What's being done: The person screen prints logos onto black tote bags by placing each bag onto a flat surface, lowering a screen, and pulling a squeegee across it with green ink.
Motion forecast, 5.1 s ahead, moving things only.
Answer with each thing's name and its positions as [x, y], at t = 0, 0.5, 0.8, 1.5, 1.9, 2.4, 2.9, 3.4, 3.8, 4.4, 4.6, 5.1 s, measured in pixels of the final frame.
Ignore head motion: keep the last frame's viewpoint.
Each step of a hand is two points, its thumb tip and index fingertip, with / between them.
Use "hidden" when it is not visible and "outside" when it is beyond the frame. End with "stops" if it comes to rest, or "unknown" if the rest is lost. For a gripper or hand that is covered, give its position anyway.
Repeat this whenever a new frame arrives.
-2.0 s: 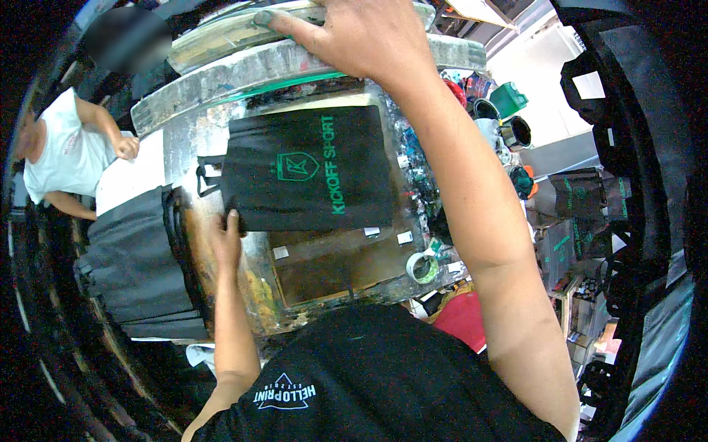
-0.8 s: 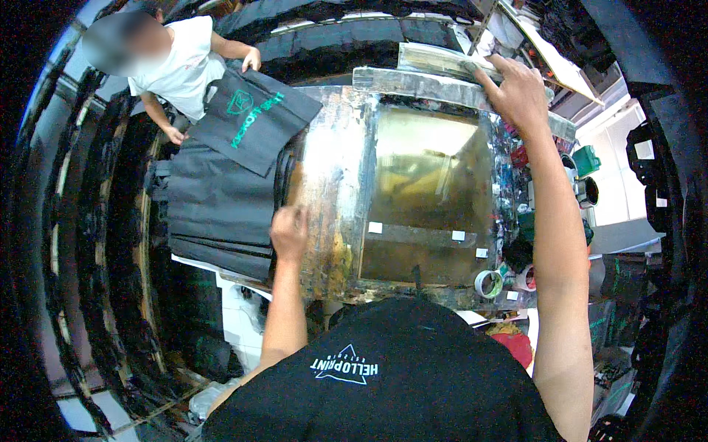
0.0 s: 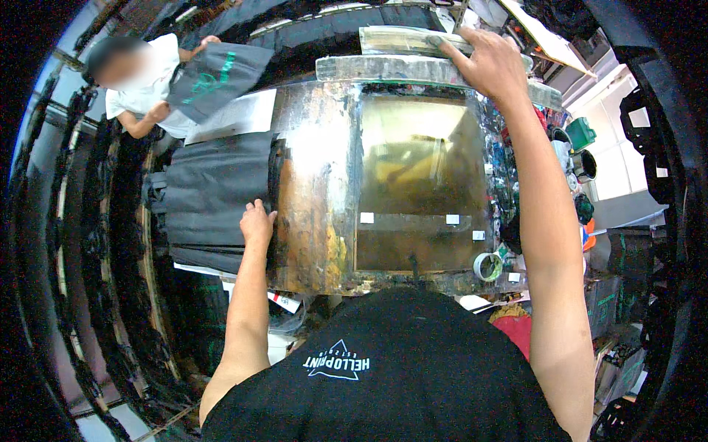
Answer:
black tote bag: [219, 188] [217, 182] [294, 164] [382, 156] [408, 158] [420, 158] [408, 158] [390, 162] [411, 151] [414, 158] [425, 155] [426, 157]
screen printing frame with green mesh: [426, 73] [427, 74] [423, 75] [431, 69] [430, 65] [439, 67] [437, 60] [431, 60] [433, 59] [431, 60] [441, 65] [452, 78]
wooden squeegee: [431, 43] [430, 43] [426, 41] [401, 30] [397, 28] [420, 31] [409, 24] [392, 20] [409, 24] [417, 27] [434, 33] [442, 42]
left hand: [271, 209]/[258, 205] [261, 177]/[254, 183] [356, 164]/[349, 162] [403, 231]/[399, 198] [419, 212]/[422, 196] [413, 190]/[416, 179] [396, 106]/[397, 96] [404, 201]/[396, 173] [437, 186]/[423, 157] [447, 197]/[427, 166] [460, 195]/[441, 162] [438, 76]/[412, 20]
right hand: [446, 45]/[463, 37] [434, 40]/[471, 50] [430, 36]/[467, 53] [432, 19]/[463, 38] [425, 14]/[455, 31] [434, 21]/[463, 38] [428, 13]/[459, 31] [425, 11]/[458, 34] [425, 10]/[457, 28] [425, 16]/[461, 28] [438, 24]/[470, 38] [448, 17]/[453, 5]

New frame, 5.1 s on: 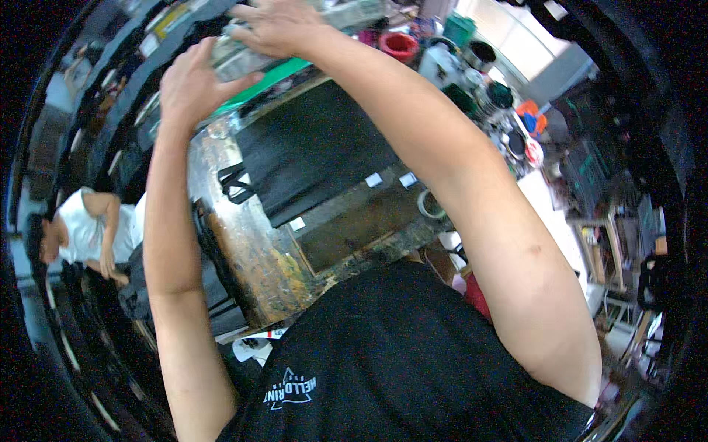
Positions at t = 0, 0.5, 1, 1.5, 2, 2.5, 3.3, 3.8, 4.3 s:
screen printing frame with green mesh: [271, 69] [276, 67] [277, 54] [273, 52] [276, 47] [271, 46] [267, 50] [258, 57] [271, 49]
wooden squeegee: [243, 46] [258, 4] stops
black rag: [445, 158] [445, 158] [445, 153] [399, 140] [299, 82] [293, 83] [292, 81] [278, 91] [289, 88]
left hand: [257, 77]/[214, 45] [245, 68]/[201, 33] [243, 59]/[201, 32] [231, 58]/[196, 33] [229, 60]/[197, 34] [226, 60]/[194, 36] [222, 62]/[188, 36] [213, 72]/[180, 48] [225, 62]/[190, 39]
right hand: [225, 27]/[231, 10] [478, 166]/[480, 160] [449, 157]/[455, 147] [411, 122]/[418, 121] [296, 80]/[308, 77] [290, 77]/[299, 76] [294, 74]/[300, 78] [283, 81]/[288, 85] [295, 77]/[301, 81]

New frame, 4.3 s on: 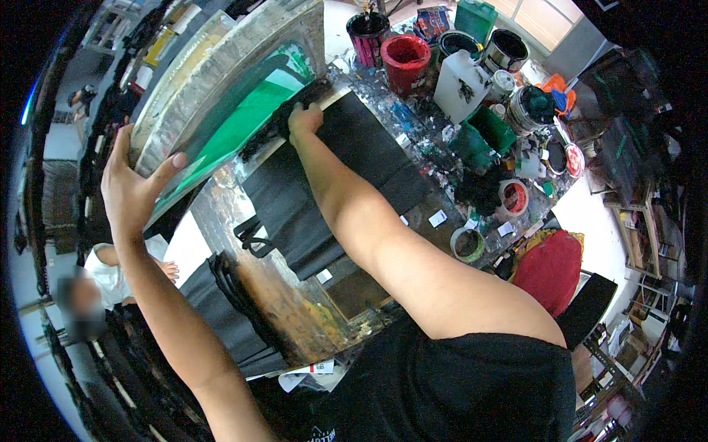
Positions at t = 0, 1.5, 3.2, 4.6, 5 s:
screen printing frame with green mesh: [238, 110] [259, 126] [323, 185] [325, 186] [320, 192]
wooden squeegee: [177, 77] [177, 77] [344, 236] [275, 122] [269, 126]
black rag: [290, 115] [483, 195] stops
left hand: [184, 157]/[140, 130] [229, 178]/[167, 144] [296, 296]/[325, 270] [306, 274]/[340, 286] [271, 138]/[245, 132]
right hand: [293, 103]/[302, 105] [502, 185]/[502, 173] [369, 223]/[349, 213] [283, 110]/[268, 107] [292, 115]/[278, 112]

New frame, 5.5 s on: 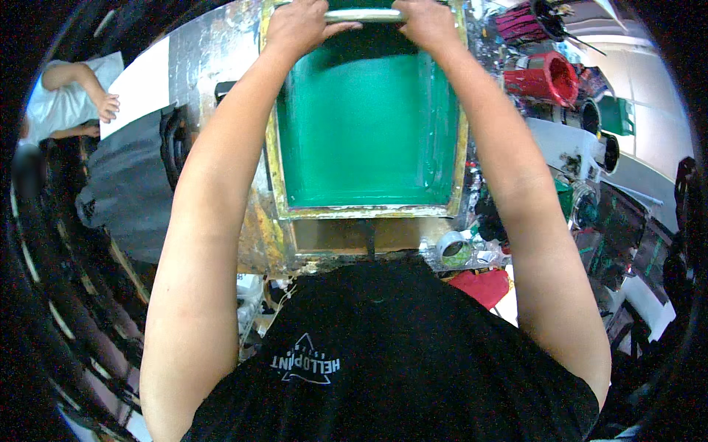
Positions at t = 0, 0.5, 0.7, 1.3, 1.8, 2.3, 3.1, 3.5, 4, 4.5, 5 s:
black tote bag: [223, 93] [223, 93] [223, 93] [223, 93] [223, 93] [223, 93] [223, 93] [360, 95] [266, 147] [165, 213] [94, 233]
screen printing frame with green mesh: [367, 116] [367, 116] [367, 116] [367, 116] [365, 111] [367, 126] [369, 23] [364, 6] [346, 27] [364, 22] [361, 1]
wooden squeegee: [363, 15] [361, 85] [362, 123] [363, 186] [357, 202] [361, 225] outside outside outside outside outside
left hand: [354, 25]/[315, 14] [352, 99]/[312, 84] [354, 137]/[318, 122] [354, 197]/[324, 175] [310, 206]/[275, 179] [300, 212]/[259, 185] [289, 164]/[257, 160] [283, 160]/[262, 156] [160, 197]/[149, 179] [108, 273]/[103, 283] [263, 194]/[248, 184]
right hand: [403, 18]/[407, 14] [401, 89]/[399, 78] [404, 123]/[401, 113] [401, 182]/[399, 168] [388, 207]/[380, 191] [397, 225]/[389, 203] unknown

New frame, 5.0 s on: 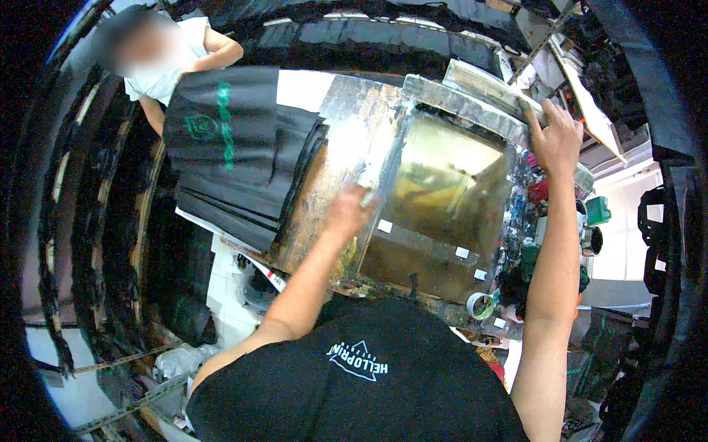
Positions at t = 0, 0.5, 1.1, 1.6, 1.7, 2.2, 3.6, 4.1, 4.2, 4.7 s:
black tote bag: [249, 199] [241, 162] [234, 154] [252, 103] [259, 112] [235, 159] [339, 165] [358, 173] [383, 168] [446, 186]
wooden squeegee: [498, 91] [500, 90] [501, 93] [502, 90] [502, 91] [505, 87] [503, 95] [502, 86] [505, 86] [512, 85]
left hand: [376, 200]/[367, 190] [296, 189]/[279, 184] [280, 154]/[275, 158] [187, 86]/[196, 84] [169, 114]/[178, 110] [143, 135]/[152, 130] [441, 157]/[451, 160] [386, 208]/[383, 184] [409, 204]/[407, 180] [459, 231]/[464, 202]
right hand: [528, 111]/[545, 107] [531, 110]/[544, 101] [533, 112]/[545, 105] [526, 108]/[542, 104] [525, 106]/[541, 104] [530, 103]/[545, 100] [527, 113]/[542, 107] [523, 87]/[543, 109] [525, 86]/[545, 108] [527, 82]/[545, 105]

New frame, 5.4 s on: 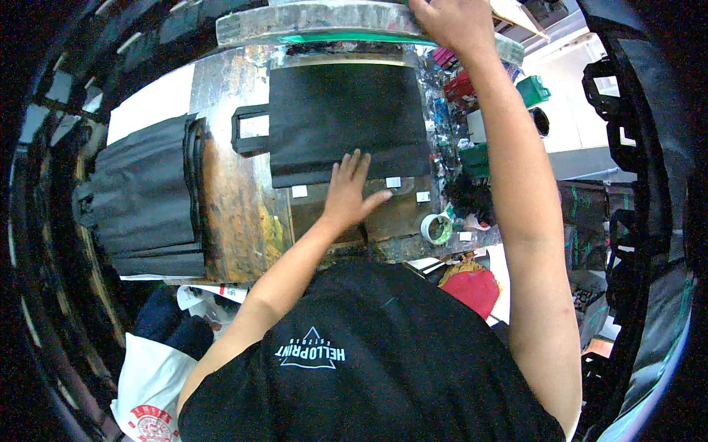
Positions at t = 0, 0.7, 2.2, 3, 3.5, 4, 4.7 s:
black tote bag: [347, 124] [250, 126] stops
screen printing frame with green mesh: [360, 28] [350, 114] [345, 131] [350, 118] stops
wooden squeegee: [359, 77] [354, 129] [340, 50] [344, 58] [346, 97] [353, 160] [349, 179]
left hand: [386, 192]/[368, 155] [256, 194]/[286, 189] [273, 187]/[293, 223] [333, 63]/[310, 57] [334, 106]/[313, 98] [342, 171]/[320, 163] [297, 210]/[276, 190]
right hand: outside [388, 144]/[385, 116] [364, 55]/[359, 35] [369, 67]/[367, 56] [375, 103]/[371, 94] [383, 168]/[380, 155] [378, 191]/[372, 171]

